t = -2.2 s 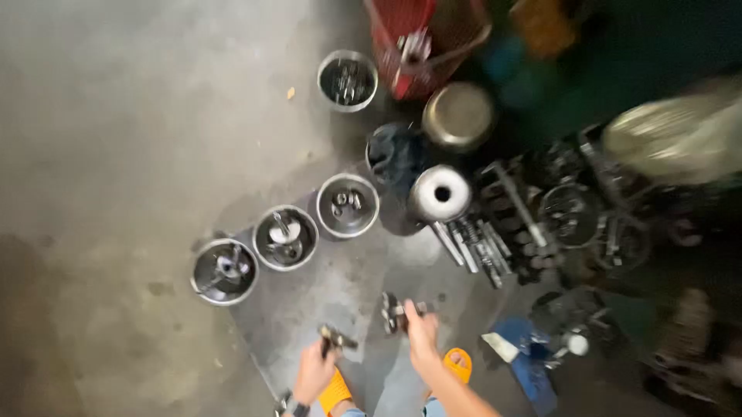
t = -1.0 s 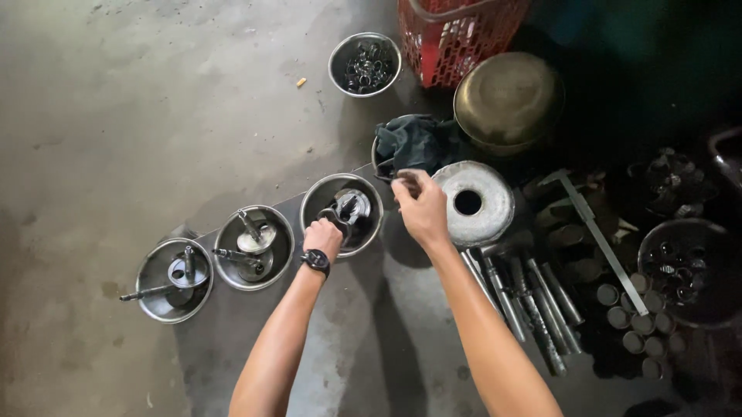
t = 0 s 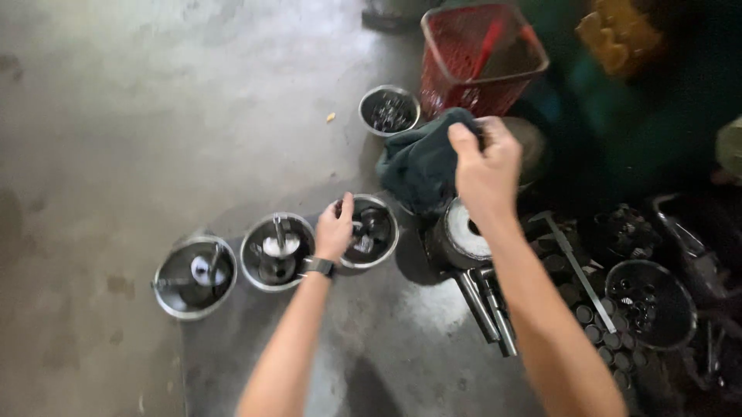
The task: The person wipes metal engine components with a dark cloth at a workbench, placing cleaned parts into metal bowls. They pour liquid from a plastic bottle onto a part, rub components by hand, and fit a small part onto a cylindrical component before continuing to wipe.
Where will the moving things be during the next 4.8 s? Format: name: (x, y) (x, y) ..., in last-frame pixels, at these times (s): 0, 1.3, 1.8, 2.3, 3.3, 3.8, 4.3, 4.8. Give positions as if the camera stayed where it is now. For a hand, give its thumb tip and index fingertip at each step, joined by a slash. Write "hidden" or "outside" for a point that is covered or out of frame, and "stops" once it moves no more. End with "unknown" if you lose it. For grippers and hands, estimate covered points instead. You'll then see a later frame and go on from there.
dark green cloth: (423, 162) (359, 190) (404, 184) (459, 178) (336, 178) (440, 214) (328, 175) (474, 203)
left hand: (350, 195)/(355, 208) (370, 176)/(362, 142) (432, 176)/(419, 136) (515, 218)/(506, 196) (346, 169)/(367, 158) (462, 204)/(423, 153) (320, 160)/(331, 148) (488, 290)/(482, 271)
right hand: (455, 129)/(456, 133) (370, 187)/(373, 161) (411, 190)/(399, 170) unknown

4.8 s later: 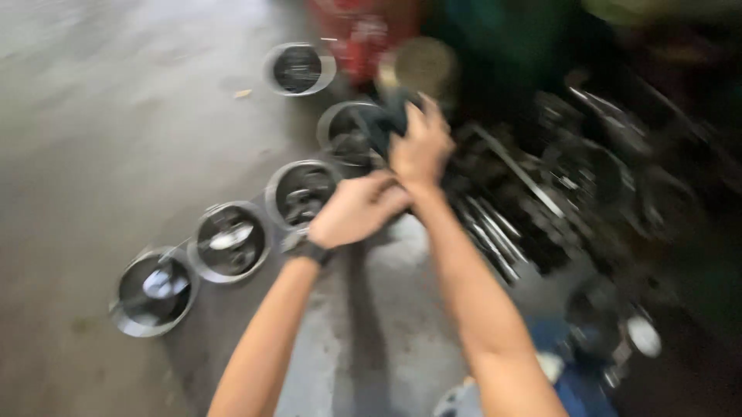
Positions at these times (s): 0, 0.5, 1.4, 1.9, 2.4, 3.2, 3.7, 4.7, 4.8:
dark green cloth: (392, 125) (421, 160) (421, 160) (421, 160) (421, 160) (421, 160) (399, 154) (328, 252) (322, 257)
crankshaft half with shiny round disc: (165, 281) (165, 281) (166, 282) (222, 310) (231, 303) stops
crankshaft half with round disc and long shaft: (171, 286) (171, 286) (147, 305) (188, 331) (195, 333) stops
short steel crank pin: hidden hidden hidden hidden hidden (171, 293) (255, 278) (246, 226) (234, 226)
left hand: (403, 192)/(400, 179) (300, 236)/(297, 232) (143, 303)/(141, 301) (182, 332)/(179, 335) (171, 281)/(159, 275) (159, 298)/(164, 279) (257, 286)/(269, 269) (245, 226)/(264, 218) (234, 230)/(253, 224)
right hand: (392, 134)/(405, 103) (290, 148)/(290, 125) (167, 269)/(172, 272) (212, 304)/(220, 301) (258, 310)/(246, 287) (449, 168)/(463, 169) (457, 120)/(449, 130) (344, 328)/(339, 304) (357, 318)/(357, 307)

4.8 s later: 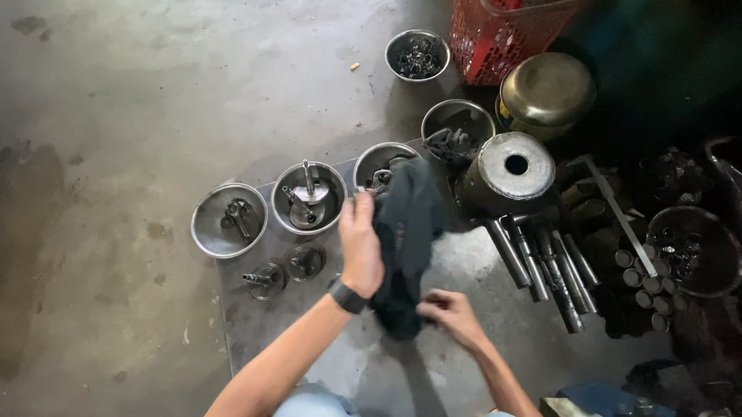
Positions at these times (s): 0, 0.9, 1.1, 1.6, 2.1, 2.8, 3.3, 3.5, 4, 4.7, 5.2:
dark green cloth: (406, 246) (449, 261) (451, 268) (433, 287) (430, 272) (432, 268) (429, 266) (430, 269) (429, 276) (436, 263) (434, 272)
short steel crank pin: (361, 192) (368, 209) (396, 233) (406, 251) (418, 246) (413, 250) (411, 253) (412, 251) (413, 248) (415, 248) (410, 254)
left hand: (362, 195)/(377, 195) (375, 210)/(367, 205) (401, 239)/(395, 216) (406, 261)/(408, 238) (408, 259)/(404, 234) (409, 260)/(405, 244) (406, 253)/(408, 248) (409, 258)/(410, 243) (405, 260)/(408, 227) (409, 258)/(411, 238) (406, 263)/(410, 242)
right hand: (423, 314)/(423, 303) (500, 268)/(484, 254) (495, 264)/(482, 265) (455, 271)/(442, 259) (427, 268)/(430, 249) (427, 268)/(431, 249) (425, 270)/(427, 255) (424, 268)/(427, 254) (430, 262)/(430, 245) (425, 275)/(430, 251) (431, 259)/(428, 254)

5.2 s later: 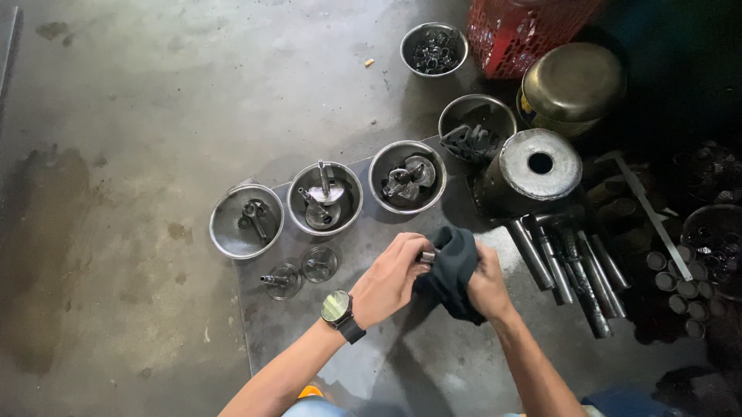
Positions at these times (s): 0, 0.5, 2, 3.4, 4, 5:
dark green cloth: (452, 273) (450, 305) (434, 274) (442, 286) stops
short steel crank pin: (427, 256) (432, 253) (422, 243) (464, 218) (517, 233) (437, 242)
left hand: (422, 266)/(426, 245) (426, 268)/(429, 248) (414, 244)/(423, 236) (459, 218)/(469, 218) (512, 228)/(517, 236) (445, 252)/(447, 244)
right hand: (449, 260)/(446, 254) (444, 278)/(435, 268) (450, 251)/(453, 241) (477, 269)/(475, 245) outside outside

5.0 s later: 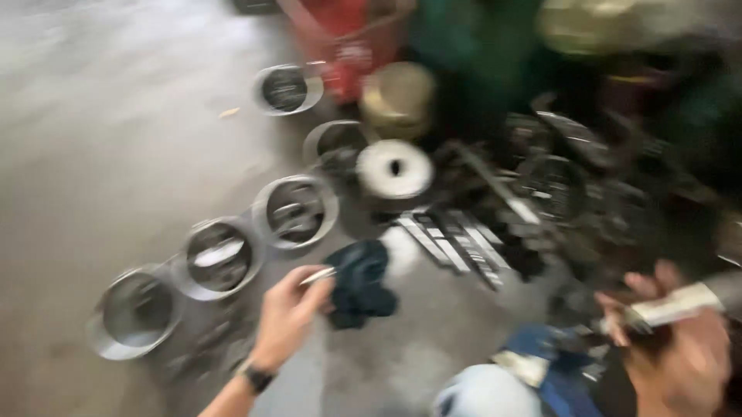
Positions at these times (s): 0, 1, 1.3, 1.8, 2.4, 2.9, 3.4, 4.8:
short steel crank pin: (318, 276) (298, 280) (297, 282) (296, 283) (295, 283) (298, 288) (300, 295) (299, 296)
micrometer: (661, 315) (309, 251) (304, 249) (303, 250) (305, 246) (296, 253) (299, 249) (302, 250)
left hand: (325, 283)/(328, 274) (308, 287)/(312, 276) (310, 291)/(312, 280) (311, 293)/(311, 281) (308, 291)/(310, 277) (312, 297)/(314, 282) (320, 305)/(313, 289) (318, 305)/(308, 292)
right hand: (707, 308)/(655, 281) (320, 227)/(300, 237) (313, 228)/(293, 235) (310, 231)/(294, 239) (314, 225)/(293, 235) (315, 224)/(283, 238) (310, 228)/(287, 231) (308, 234)/(292, 238)

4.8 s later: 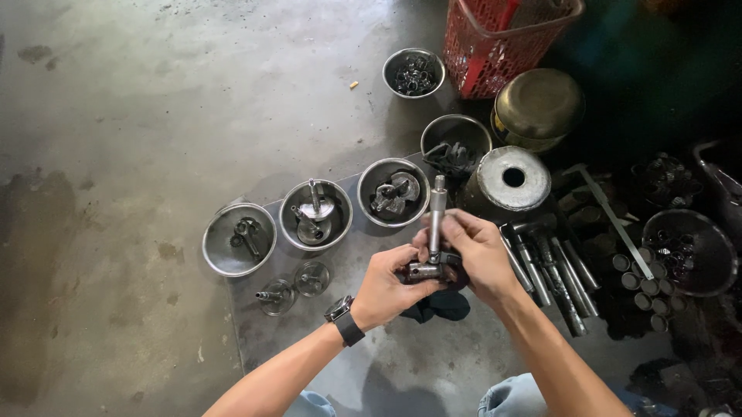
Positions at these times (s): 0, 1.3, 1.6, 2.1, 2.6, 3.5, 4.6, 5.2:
short steel crank pin: (424, 271) (428, 270) (428, 271) (426, 271) (427, 269) (426, 267) (259, 242) hidden
micrometer: (437, 228) (439, 226) (440, 226) (438, 227) (439, 225) (439, 223) (432, 246) (444, 252)
left hand: (442, 285)/(434, 270) (443, 285)/(430, 272) (442, 285)/(431, 269) (441, 284)/(426, 269) (441, 284)/(430, 268) (443, 280)/(432, 266) (263, 247)/(263, 238) (264, 235)/(261, 227)
right hand: (451, 214)/(427, 213) (481, 195)/(429, 202) (450, 209)/(434, 219) (448, 209)/(422, 216) (465, 201)/(435, 215) (476, 192)/(430, 202) (431, 232)/(418, 237) (436, 249)/(439, 253)

